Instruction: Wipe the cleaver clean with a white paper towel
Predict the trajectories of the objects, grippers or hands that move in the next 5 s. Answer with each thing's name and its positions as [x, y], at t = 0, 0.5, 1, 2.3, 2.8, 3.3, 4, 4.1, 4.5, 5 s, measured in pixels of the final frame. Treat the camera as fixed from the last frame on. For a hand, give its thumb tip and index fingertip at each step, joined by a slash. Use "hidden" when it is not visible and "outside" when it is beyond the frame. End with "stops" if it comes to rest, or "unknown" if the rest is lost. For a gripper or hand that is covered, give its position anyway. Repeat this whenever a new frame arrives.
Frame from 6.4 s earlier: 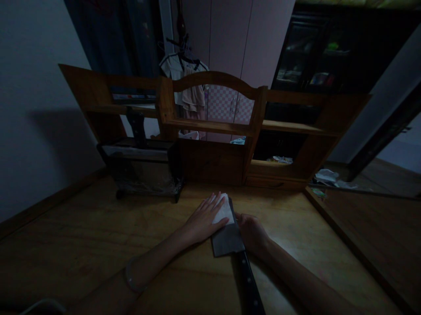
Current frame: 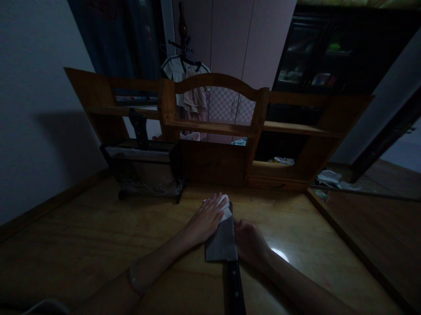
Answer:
steel cleaver with black handle: hidden hidden [231, 249] [233, 248] [234, 242] [234, 245] [234, 242] [234, 245] [234, 244] [235, 241]
white paper towel: hidden [229, 211] [234, 222] [236, 227] [229, 216] [235, 224] [232, 219] [236, 224] [235, 222] [226, 210]

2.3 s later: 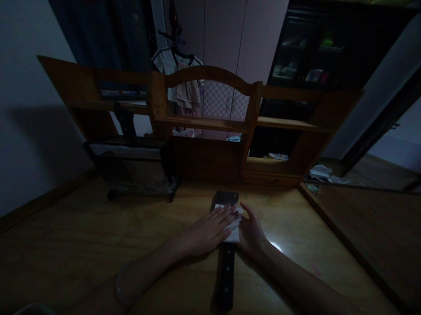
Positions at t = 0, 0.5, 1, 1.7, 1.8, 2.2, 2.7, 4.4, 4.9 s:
steel cleaver with black handle: [228, 244] [228, 239] [228, 241] [228, 238] [228, 241] [229, 240] [229, 237] [233, 240] [239, 234]
white paper towel: [230, 223] [223, 213] [229, 220] [226, 216] [230, 220] [229, 219] [220, 207] [234, 226] [231, 221]
left hand: [229, 232]/[239, 214] [225, 221]/[229, 203] [229, 228]/[236, 210] [225, 221]/[233, 207] [229, 227]/[239, 213] [229, 226]/[240, 213] [220, 211]/[225, 196] [231, 241]/[248, 229] [220, 228]/[241, 219]
right hand: [239, 205]/[228, 207] [238, 204]/[224, 205] [238, 205]/[223, 205] [238, 205]/[226, 205] [238, 205]/[228, 206] [238, 205]/[229, 206] [239, 204]/[225, 204] [245, 203]/[235, 207] [250, 199]/[237, 198]

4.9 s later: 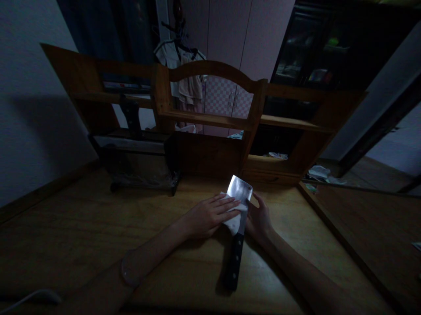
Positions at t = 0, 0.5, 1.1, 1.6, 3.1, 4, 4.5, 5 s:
left hand: [221, 222]/[241, 213] [218, 214]/[235, 212] [230, 220]/[243, 212] [237, 237]/[251, 220] [231, 220]/[242, 208] [234, 230]/[247, 218] [232, 228]/[246, 220] [229, 221]/[241, 209]

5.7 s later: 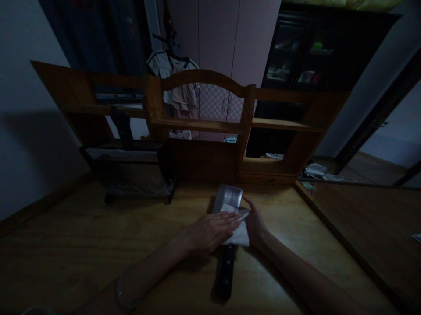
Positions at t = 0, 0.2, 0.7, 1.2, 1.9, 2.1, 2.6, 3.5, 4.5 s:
steel cleaver with black handle: [229, 238] [228, 238] [226, 236] [222, 241] [220, 237] [221, 239] [219, 243] [223, 238] [224, 239]
white paper towel: [236, 226] [233, 221] [220, 202] [228, 210] [218, 199] [227, 210] [222, 202] [215, 210] [215, 217]
left hand: [231, 234]/[245, 223] [229, 227]/[244, 218] [218, 208]/[227, 198] [225, 216]/[236, 205] [215, 205]/[222, 194] [224, 214]/[234, 204] [219, 208]/[228, 197] [212, 203]/[214, 208] [214, 208]/[216, 212]

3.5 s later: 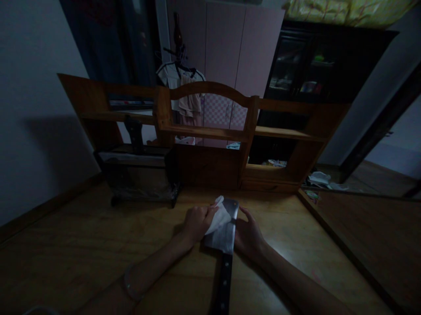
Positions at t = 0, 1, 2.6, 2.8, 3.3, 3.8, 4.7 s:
white paper towel: [218, 216] [217, 223] [229, 208] [230, 203] [220, 223] [230, 202] [238, 218]
left hand: [215, 208]/[216, 214] [217, 214]/[218, 217] [232, 223]/[237, 207] [235, 214]/[238, 198] [225, 244]/[226, 217] [241, 220]/[238, 198] [240, 238]/[245, 216]
right hand: [238, 207]/[225, 213] [236, 208]/[224, 212] [245, 203]/[222, 204] [244, 203]/[225, 204] [248, 204]/[229, 208] unknown

